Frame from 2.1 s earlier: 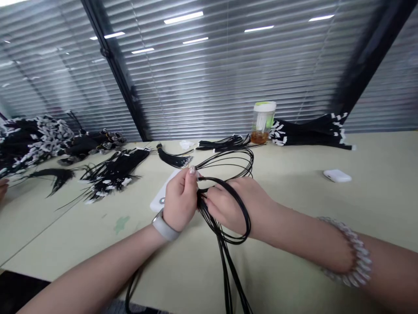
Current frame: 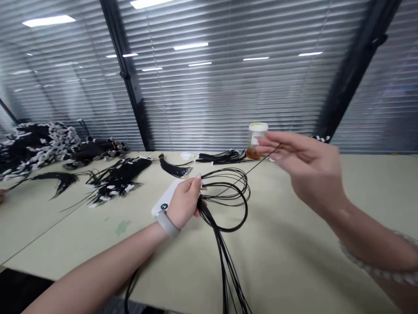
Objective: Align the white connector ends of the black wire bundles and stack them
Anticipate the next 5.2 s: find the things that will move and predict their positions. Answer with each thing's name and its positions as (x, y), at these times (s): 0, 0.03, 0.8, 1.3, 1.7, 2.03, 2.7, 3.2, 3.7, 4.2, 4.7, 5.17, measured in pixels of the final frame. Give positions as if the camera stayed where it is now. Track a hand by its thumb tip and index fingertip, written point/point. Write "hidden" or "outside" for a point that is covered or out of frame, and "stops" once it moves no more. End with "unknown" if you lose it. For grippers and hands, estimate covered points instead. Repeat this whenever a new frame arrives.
looped black wire bundle with white connectors: (219, 209) (222, 212) (233, 251) (233, 254) (234, 255) (234, 254) (240, 248) (238, 247) (236, 255) (237, 258) (241, 261) (233, 238)
left hand: (203, 178)/(204, 194) (206, 180)/(206, 197) (224, 205)/(220, 224) (222, 205)/(219, 223) (223, 206)/(220, 225) (224, 206)/(219, 224) (221, 202)/(218, 221) (220, 202)/(217, 221) (225, 208)/(221, 228) (227, 209)/(223, 229) (230, 211)/(224, 232) (219, 199)/(215, 220)
right hand: (274, 151)/(263, 139) (280, 150)/(270, 139) (242, 222)/(242, 229) (238, 220)/(237, 226) (238, 220)/(238, 226) (238, 217)/(240, 226) (269, 185)/(269, 192) (248, 208)/(249, 215) (239, 220)/(238, 226) (240, 220)/(239, 227) (235, 230)/(237, 227) (236, 245)/(262, 261)

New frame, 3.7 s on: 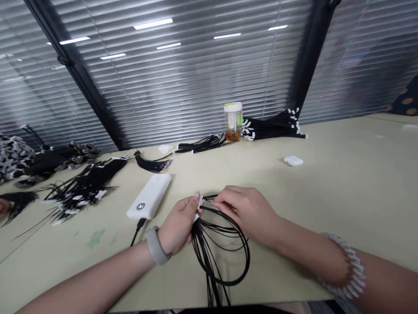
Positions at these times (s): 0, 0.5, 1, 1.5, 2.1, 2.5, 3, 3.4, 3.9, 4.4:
looped black wire bundle with white connectors: (217, 238) (218, 240) (223, 242) (212, 223) (215, 227) (217, 222) (222, 236) stops
left hand: (202, 194)/(201, 214) (204, 195)/(203, 216) (207, 196)/(205, 218) (195, 187)/(195, 208) (198, 190)/(196, 210) (196, 189)/(197, 208) (199, 196)/(198, 215) (199, 198)/(197, 216) (201, 199)/(197, 218) (202, 198)/(199, 218)
right hand: (217, 203)/(218, 210) (219, 203)/(219, 210) (215, 214)/(217, 210) (215, 228)/(241, 238) (222, 227)/(228, 238) (254, 157)/(246, 148) (219, 203)/(223, 212) (219, 203)/(225, 215) (220, 201)/(223, 210) (221, 203)/(221, 209)

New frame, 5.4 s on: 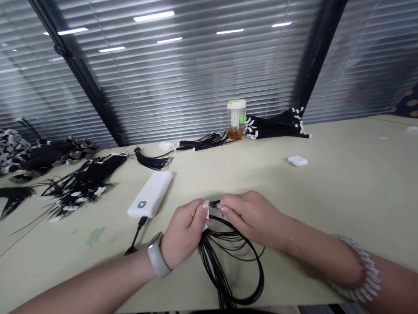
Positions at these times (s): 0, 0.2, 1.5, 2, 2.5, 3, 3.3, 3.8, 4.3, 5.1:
looped black wire bundle with white connectors: (227, 246) (226, 247) (216, 226) (218, 231) (221, 223) (221, 233) (223, 235) (224, 239) (225, 249) (216, 226)
left hand: (209, 203)/(202, 223) (210, 203)/(203, 223) (196, 190)/(196, 209) (201, 195)/(198, 214) (202, 188)/(201, 207) (200, 189)/(198, 210) (201, 193)/(199, 214) (203, 194)/(200, 215) (210, 199)/(205, 221) (195, 186)/(197, 208)
right hand: (223, 209)/(227, 217) (221, 210)/(224, 216) (212, 226)/(219, 245) (216, 231)/(220, 241) (265, 157)/(258, 153) (224, 202)/(227, 210) (226, 202)/(227, 211) (231, 202)/(235, 212) (227, 212)/(233, 219) (219, 230)/(238, 247)

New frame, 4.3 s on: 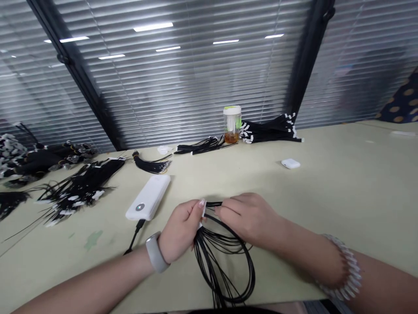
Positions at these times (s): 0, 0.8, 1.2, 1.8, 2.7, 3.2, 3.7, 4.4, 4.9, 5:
looped black wire bundle with white connectors: (221, 247) (213, 224) (216, 226) (218, 222) (222, 233) (223, 238) (223, 239) (224, 244) (211, 215) (212, 216)
left hand: (207, 199)/(202, 220) (193, 187)/(194, 208) (195, 190)/(196, 210) (195, 188)/(197, 208) (197, 194)/(197, 214) (200, 197)/(198, 217) (201, 199)/(197, 219) (203, 204)/(196, 223) (182, 180)/(187, 200) (183, 180)/(187, 199)
right hand: (223, 212)/(229, 219) (215, 228)/(234, 245) (210, 227)/(218, 243) (243, 171)/(239, 169) (221, 197)/(226, 207) (218, 206)/(228, 217) (219, 207)/(229, 218) (218, 209)/(221, 217) (223, 235)/(246, 246) (221, 240)/(241, 254)

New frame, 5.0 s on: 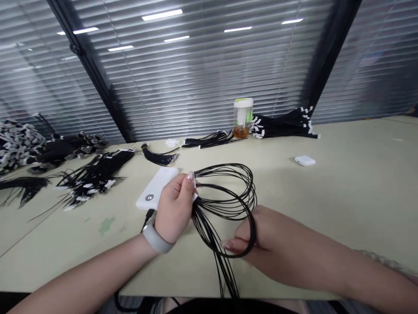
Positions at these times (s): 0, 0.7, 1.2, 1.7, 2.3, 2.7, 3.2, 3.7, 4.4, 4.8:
looped black wire bundle with white connectors: (221, 210) (225, 221) (227, 224) (227, 229) (226, 218) (226, 211) (231, 227) (233, 239) (236, 243) (234, 239)
left hand: (192, 173)/(195, 193) (199, 186)/(204, 201) (205, 192)/(204, 210) (209, 191)/(205, 210) (205, 181)/(206, 201) (201, 177)/(202, 197) (204, 184)/(204, 207) (211, 191)/(209, 213) (215, 195)/(211, 218) (213, 191)/(209, 213)
right hand: (230, 235)/(251, 251) (215, 222)/(224, 239) (219, 227)/(223, 239) (215, 228)/(217, 237) (235, 213)/(239, 221) (277, 157)/(265, 148) (233, 193)/(233, 200) (229, 200)/(231, 206) (233, 206)/(232, 212) (228, 208)/(229, 204)

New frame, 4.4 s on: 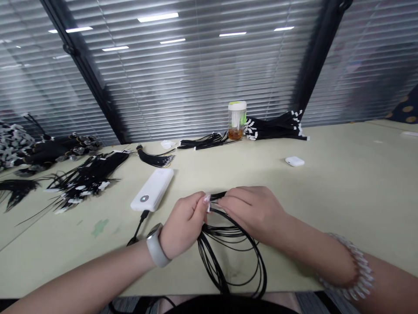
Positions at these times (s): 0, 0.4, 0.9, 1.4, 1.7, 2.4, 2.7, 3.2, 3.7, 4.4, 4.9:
looped black wire bundle with white connectors: (229, 241) (227, 236) (218, 222) (221, 216) (224, 220) (224, 224) (224, 223) (225, 225) (225, 232) (217, 217) (220, 221)
left hand: (210, 195)/(205, 217) (207, 191)/(203, 213) (200, 184)/(200, 204) (199, 182)/(199, 202) (201, 184)/(201, 205) (199, 186)/(199, 207) (200, 186)/(200, 208) (202, 188)/(201, 210) (207, 193)/(203, 213) (191, 181)/(196, 201) (195, 186)/(198, 205)
right hand: (227, 205)/(226, 211) (222, 207)/(223, 203) (215, 229)/(234, 241) (237, 200)/(235, 206) (258, 153)/(250, 145) (230, 196)/(234, 206) (228, 196)/(234, 206) (227, 197)/(230, 204) (223, 201)/(226, 204) (219, 228)/(233, 243) (210, 224)/(221, 239)

